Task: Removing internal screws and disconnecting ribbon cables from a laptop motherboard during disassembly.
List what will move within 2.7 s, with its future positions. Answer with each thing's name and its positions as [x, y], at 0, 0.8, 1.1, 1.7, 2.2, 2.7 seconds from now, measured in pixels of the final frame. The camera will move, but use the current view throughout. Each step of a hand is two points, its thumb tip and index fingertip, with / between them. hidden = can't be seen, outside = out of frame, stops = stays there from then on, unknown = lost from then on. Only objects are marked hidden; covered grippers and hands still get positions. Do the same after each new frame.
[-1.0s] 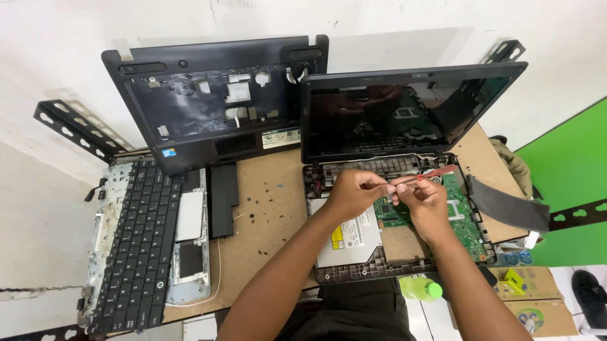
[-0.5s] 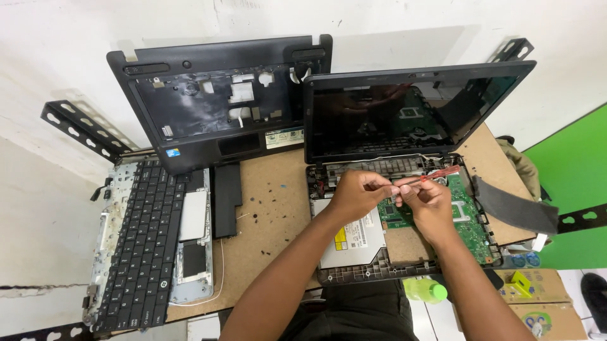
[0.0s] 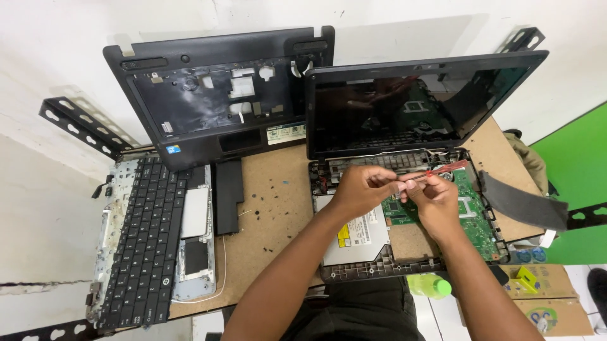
left hand: [403, 188]/[399, 178] [389, 176]/[391, 174] [387, 177]/[389, 176] [386, 179]/[388, 176] [386, 179]/[389, 179] [394, 196]/[390, 176]

